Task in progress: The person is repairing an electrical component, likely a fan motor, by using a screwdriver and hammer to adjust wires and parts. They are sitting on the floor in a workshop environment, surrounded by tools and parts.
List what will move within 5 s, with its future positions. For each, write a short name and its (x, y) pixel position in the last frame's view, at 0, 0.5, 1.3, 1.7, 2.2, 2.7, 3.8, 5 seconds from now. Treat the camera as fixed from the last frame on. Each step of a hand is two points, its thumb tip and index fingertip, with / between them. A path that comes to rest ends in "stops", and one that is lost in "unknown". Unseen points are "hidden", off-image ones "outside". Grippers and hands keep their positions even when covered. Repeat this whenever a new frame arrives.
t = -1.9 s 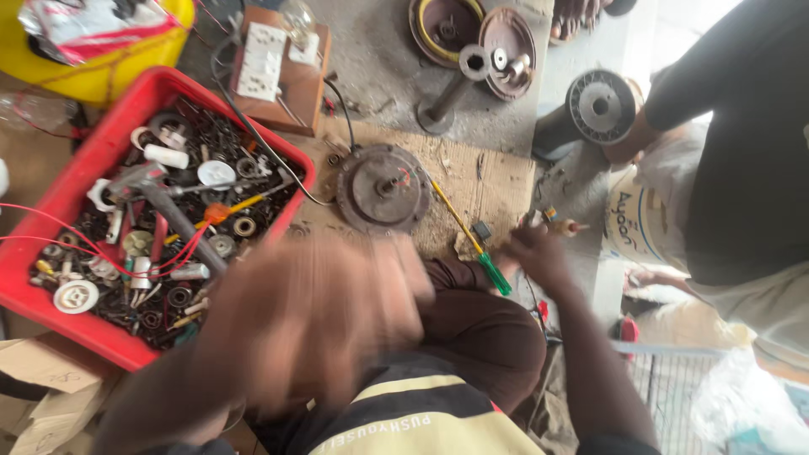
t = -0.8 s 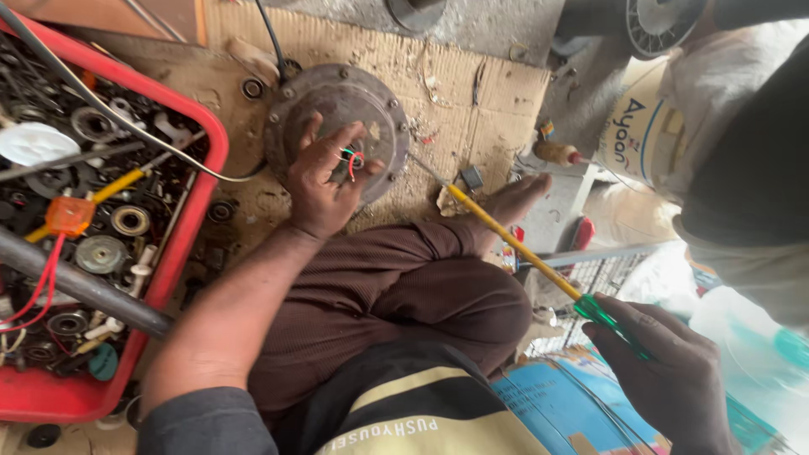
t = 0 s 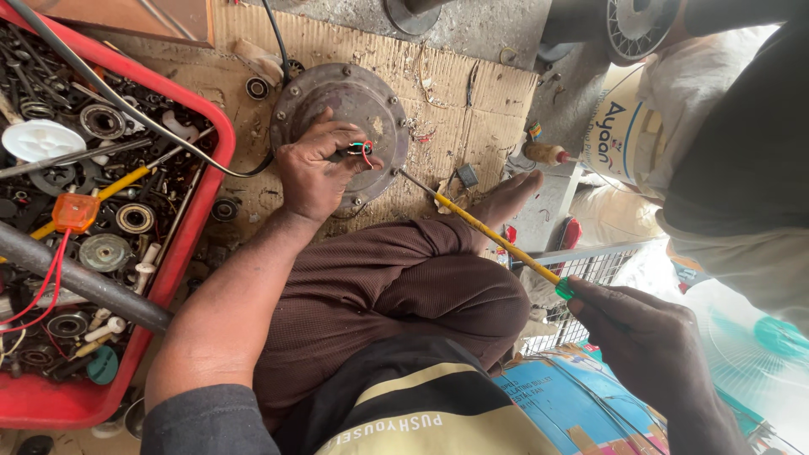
round brown fan motor with shaft and wires: (340, 138) (338, 144) (371, 135) (376, 134) (366, 137) (367, 133) (378, 132) (370, 139)
long yellow screwdriver with green handle: (508, 248) (498, 245) (455, 271) (459, 276) (480, 289) (463, 280) (450, 273) (467, 278)
left hand: (375, 159)/(364, 139) (375, 160)/(365, 142) (385, 147)/(349, 79) (382, 147)/(345, 79) (369, 141)/(339, 76) (362, 143)/(335, 79) (384, 142)/(346, 71) (382, 146)/(336, 88)
right hand: (574, 311)/(573, 282) (561, 297)/(561, 270) (499, 361)/(487, 347) (493, 373)/(495, 365) (513, 387)/(521, 377) (493, 341)/(498, 314) (493, 365)/(498, 349) (504, 368)/(487, 349)

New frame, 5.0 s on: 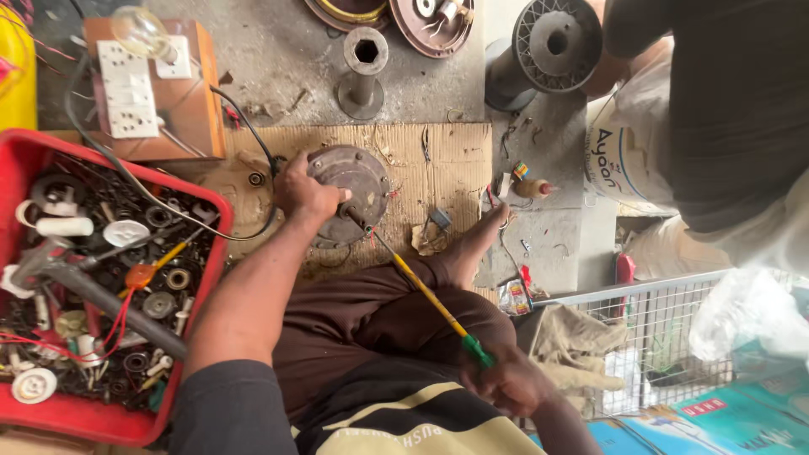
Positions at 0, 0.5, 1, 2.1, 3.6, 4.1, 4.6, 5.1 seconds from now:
round brown fan motor with shaft and wires: (341, 195) (338, 197) (335, 191) (334, 187) (333, 219) (319, 204) (324, 204) (326, 208)
long yellow screwdriver with green handle: (432, 300) (429, 299) (420, 294) (417, 288) (459, 294) (434, 305) (427, 301) (425, 296)
left hand: (351, 199)/(311, 162) (345, 193)/(297, 157) (345, 192)/(301, 154) (339, 187)/(295, 152) (330, 221)/(296, 196) (313, 189)/(298, 158) (316, 176)/(303, 159) (323, 171)/(317, 152)
right hand: (480, 386)/(466, 370) (482, 378)/(475, 361) (451, 378)/(471, 370) (458, 378)/(456, 366) (499, 359)/(502, 332) (475, 362)/(472, 332) (475, 360)/(469, 331) (475, 345)/(470, 318)

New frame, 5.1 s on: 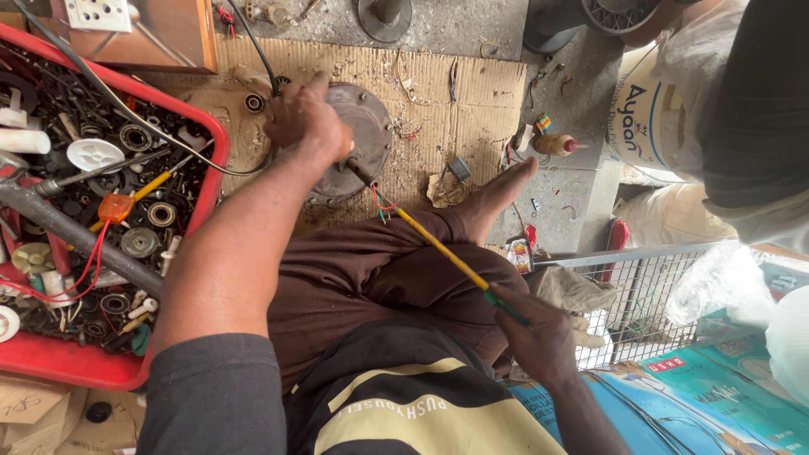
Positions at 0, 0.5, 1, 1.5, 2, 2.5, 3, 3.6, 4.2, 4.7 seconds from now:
round brown fan motor with shaft and wires: (334, 143) (341, 141) (341, 141) (339, 131) (348, 135) (356, 127) (351, 121) (341, 144) (362, 156) (350, 148)
long yellow screwdriver with green handle: (445, 252) (449, 253) (443, 261) (438, 253) (431, 258) (434, 248) (427, 246) (432, 256) (497, 247) (468, 263)
left hand: (332, 97)/(325, 73) (336, 123)/(335, 81) (332, 109)/(334, 76) (336, 110)/(334, 74) (343, 134)/(334, 74) (352, 135)/(337, 73) (360, 126)/(336, 73) (348, 133)/(317, 74) (346, 163)/(318, 168) (352, 150)/(309, 135)
right hand: (496, 307)/(494, 279) (492, 305)/(497, 279) (487, 320)/(494, 298) (493, 328)/(493, 302) (465, 348)/(480, 335) (496, 346)/(484, 334) (488, 343)/(466, 330) (480, 355)/(466, 327) (522, 327)/(532, 293) (510, 327)/(515, 298)

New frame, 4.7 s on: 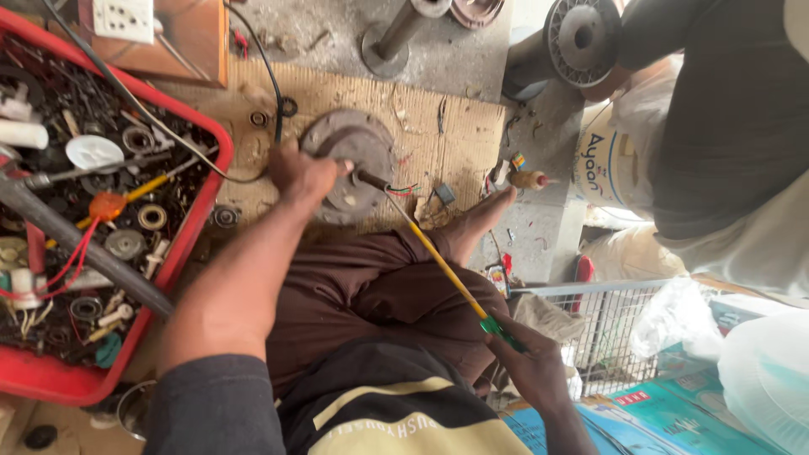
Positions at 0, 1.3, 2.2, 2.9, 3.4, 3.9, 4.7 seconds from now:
round brown fan motor with shaft and wires: (345, 166) (348, 149) (341, 136) (351, 149) (354, 135) (350, 151) (358, 118)
long yellow screwdriver with green handle: (451, 276) (437, 268) (424, 263) (433, 270) (429, 269) (421, 276) (444, 256)
left hand: (348, 167)/(308, 152) (351, 158)/(302, 114) (350, 148)/(295, 104) (353, 153)/(306, 108) (360, 153)/(310, 100) (356, 161)/(306, 114) (357, 148)/(301, 98)
right hand: (489, 336)/(494, 310) (476, 332)/(480, 298) (479, 368)/(450, 341) (484, 308)/(472, 323) (482, 314)/(474, 328) (461, 328)/(460, 320) (486, 311)/(473, 322)

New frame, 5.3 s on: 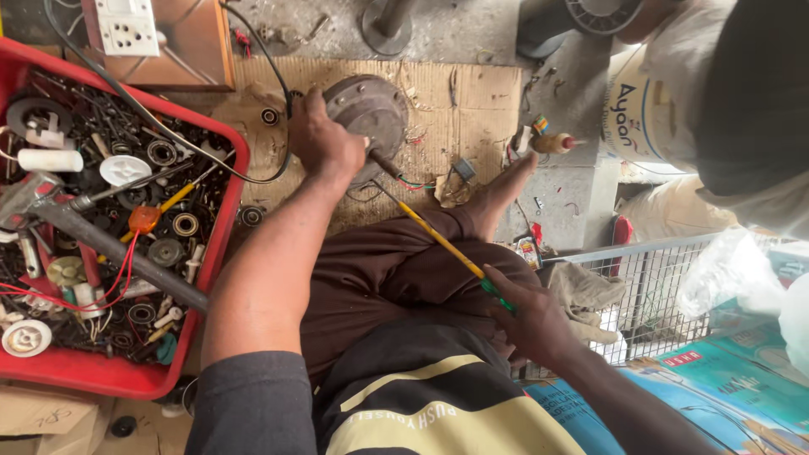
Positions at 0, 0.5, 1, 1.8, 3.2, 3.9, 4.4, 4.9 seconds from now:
left hand: (351, 136)/(319, 94) (370, 137)/(310, 94) (367, 128)/(309, 94) (365, 125)/(297, 85) (372, 137)/(308, 96) (378, 136)/(314, 97) (374, 139)/(308, 101) (374, 138)/(309, 104)
right hand: (493, 309)/(486, 266) (514, 312)/(511, 301) (486, 330)/(495, 324) (486, 329)/(469, 300) (490, 305)/(492, 280) (479, 303)/(481, 274) (504, 287)/(510, 267) (501, 287)/(507, 269)

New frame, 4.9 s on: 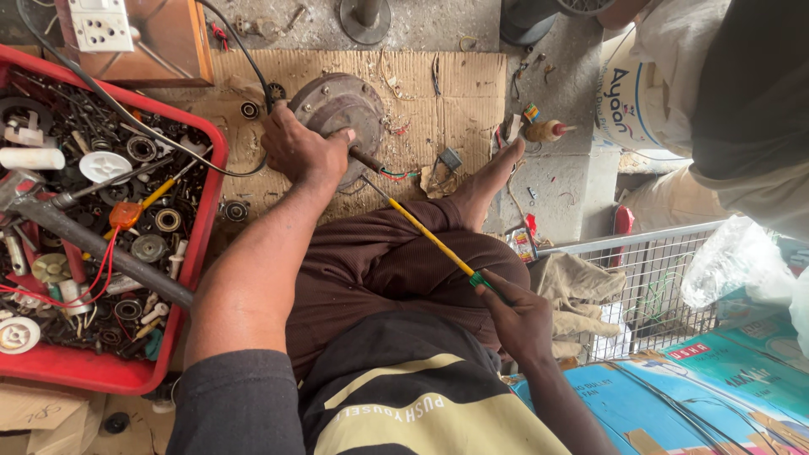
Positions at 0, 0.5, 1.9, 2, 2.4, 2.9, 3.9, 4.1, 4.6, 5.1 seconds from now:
round brown fan motor with shaft and wires: (332, 129) (330, 129) (339, 127) (337, 123) (332, 123) (330, 124) (338, 176) (351, 160) (344, 153) (400, 167)
long yellow screwdriver with green handle: (436, 240) (432, 239) (412, 226) (411, 224) (415, 215) (415, 201) (498, 213) (494, 135) (451, 61) (451, 61)
left hand: (349, 135)/(279, 101) (347, 135)/(279, 102) (350, 134)/(289, 104) (347, 132)/(284, 104) (340, 128)/(279, 109) (335, 124)/(273, 106) (330, 172)/(303, 198) (337, 177)/(315, 195) (406, 168)/(370, 138) (440, 181)/(433, 190)
right hand: (480, 283)/(486, 264) (480, 288)/(483, 266) (461, 333)/(477, 323) (461, 334)/(474, 325) (481, 333)/(478, 320) (489, 333)/(469, 311) (520, 297)/(515, 278) (509, 228)/(505, 220) (482, 150)/(497, 144) (417, 114)/(421, 125)

